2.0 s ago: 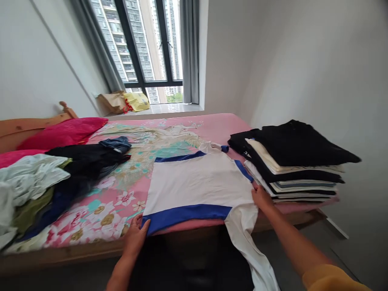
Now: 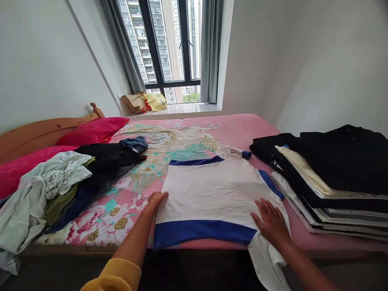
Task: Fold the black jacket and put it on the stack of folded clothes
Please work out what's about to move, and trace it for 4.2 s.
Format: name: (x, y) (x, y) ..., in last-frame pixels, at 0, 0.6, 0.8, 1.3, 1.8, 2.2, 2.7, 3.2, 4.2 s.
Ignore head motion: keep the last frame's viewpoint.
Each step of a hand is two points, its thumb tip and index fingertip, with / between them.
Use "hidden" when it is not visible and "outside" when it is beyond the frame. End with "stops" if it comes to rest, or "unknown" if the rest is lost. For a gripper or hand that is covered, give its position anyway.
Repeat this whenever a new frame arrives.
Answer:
left hand: (169, 193)/(165, 197) (182, 195)/(185, 189) (217, 204)/(219, 193) (210, 194)/(210, 183) (195, 188)/(195, 180) (182, 188)/(182, 179) (181, 170)/(178, 165) (193, 173)/(194, 167) (201, 180)/(201, 173)
right hand: (254, 214)/(256, 202) (244, 200)/(241, 194) (223, 201)/(218, 190) (223, 190)/(219, 180) (226, 185)/(223, 178) (238, 180)/(238, 174) (237, 180)/(237, 173) (238, 180)/(237, 173) (210, 177)/(206, 172)

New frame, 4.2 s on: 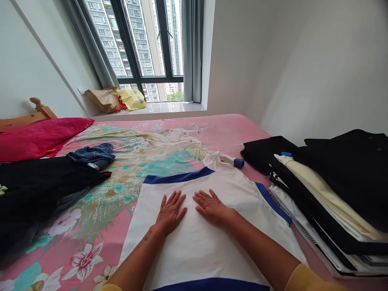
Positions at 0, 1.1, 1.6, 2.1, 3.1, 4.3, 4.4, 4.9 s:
left hand: (186, 208)/(186, 195) (185, 206)/(186, 194) (185, 206)/(186, 194) (172, 187)/(166, 177) (184, 207)/(177, 196) (154, 285)/(153, 260) (191, 279)/(187, 252) outside
right hand: (198, 204)/(193, 195) (232, 183)/(234, 176) (205, 201)/(203, 188) (215, 183)/(217, 173) (205, 204)/(207, 192) (275, 256)/(275, 236) (241, 260)/(239, 235) outside/(322, 273)

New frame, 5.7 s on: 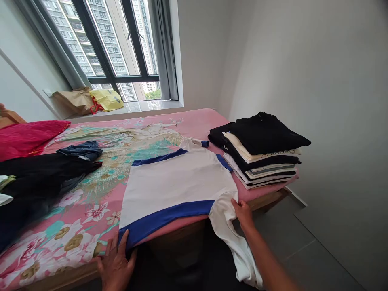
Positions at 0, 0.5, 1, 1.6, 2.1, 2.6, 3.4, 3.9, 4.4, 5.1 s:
left hand: (131, 246)/(127, 230) (147, 221)/(145, 211) (133, 225)/(129, 214) (151, 220)/(150, 208) (122, 255)/(119, 235) (123, 251)/(119, 232) (123, 250)/(126, 232) (117, 243)/(128, 226) (126, 216)/(130, 211) (130, 207)/(126, 212)
right hand: (232, 198)/(235, 205) (215, 187)/(213, 183) (223, 185)/(229, 177) (210, 192)/(213, 182) (241, 217)/(243, 203) (250, 265)/(249, 253) (230, 217)/(221, 211) (235, 224)/(227, 221) unknown

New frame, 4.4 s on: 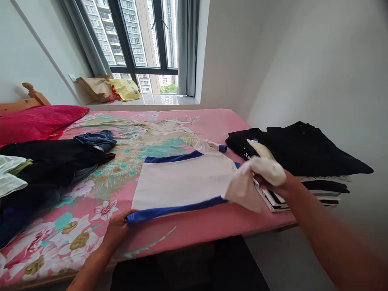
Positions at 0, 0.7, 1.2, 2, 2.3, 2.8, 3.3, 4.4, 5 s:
white and blue long-sleeved shirt: (188, 183) (192, 179) (194, 181) (195, 182) (195, 180) (197, 181) (195, 195) (205, 187) (201, 187)
left hand: (135, 219)/(140, 213) (140, 209)/(135, 214) (139, 206)/(138, 210) (141, 207)/(139, 209) (141, 209)/(139, 212) (140, 207)/(138, 213) (129, 230)/(125, 236) (222, 156)/(223, 155) (207, 124)/(206, 125)

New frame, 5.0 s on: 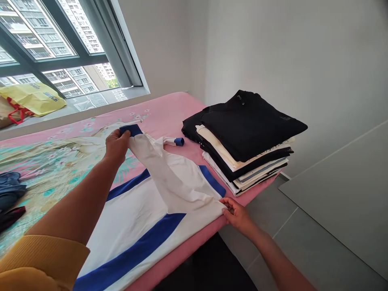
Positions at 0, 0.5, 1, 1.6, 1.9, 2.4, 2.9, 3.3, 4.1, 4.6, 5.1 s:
left hand: (130, 132)/(132, 132) (136, 146)/(133, 145) (134, 155)/(130, 150) (125, 166)/(121, 170) (115, 153)/(114, 158) (126, 144)/(127, 148) (132, 150)/(140, 142) (127, 156)/(134, 147) (130, 172)/(132, 172) (130, 158)/(132, 161) (131, 146)/(135, 148)
right hand: (222, 208)/(219, 202) (214, 210)/(211, 209) (179, 212)/(171, 200) (180, 213)/(169, 202) (180, 214)/(170, 202) (180, 214)/(170, 199) (181, 205)/(172, 192) (185, 182)/(186, 184) (173, 177)/(171, 176) (172, 178)/(169, 178) (174, 213)/(166, 218)

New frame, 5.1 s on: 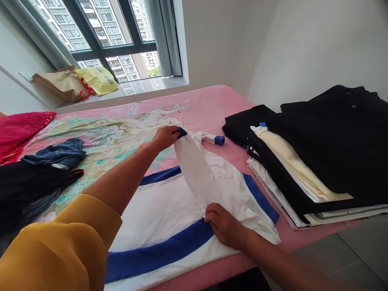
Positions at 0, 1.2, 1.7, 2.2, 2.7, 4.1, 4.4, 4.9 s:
white and blue long-sleeved shirt: (188, 210) (190, 213) (188, 215) (189, 210) (184, 220) (179, 213) stops
left hand: (178, 133)/(180, 136) outside (92, 287)/(98, 280) unknown
right hand: (216, 221)/(206, 224) (207, 247)/(202, 220) (207, 249)/(201, 225) (221, 258)/(215, 232) (252, 272)/(241, 264) (270, 239)/(258, 229) (267, 235)/(259, 223) (263, 237)/(254, 224)

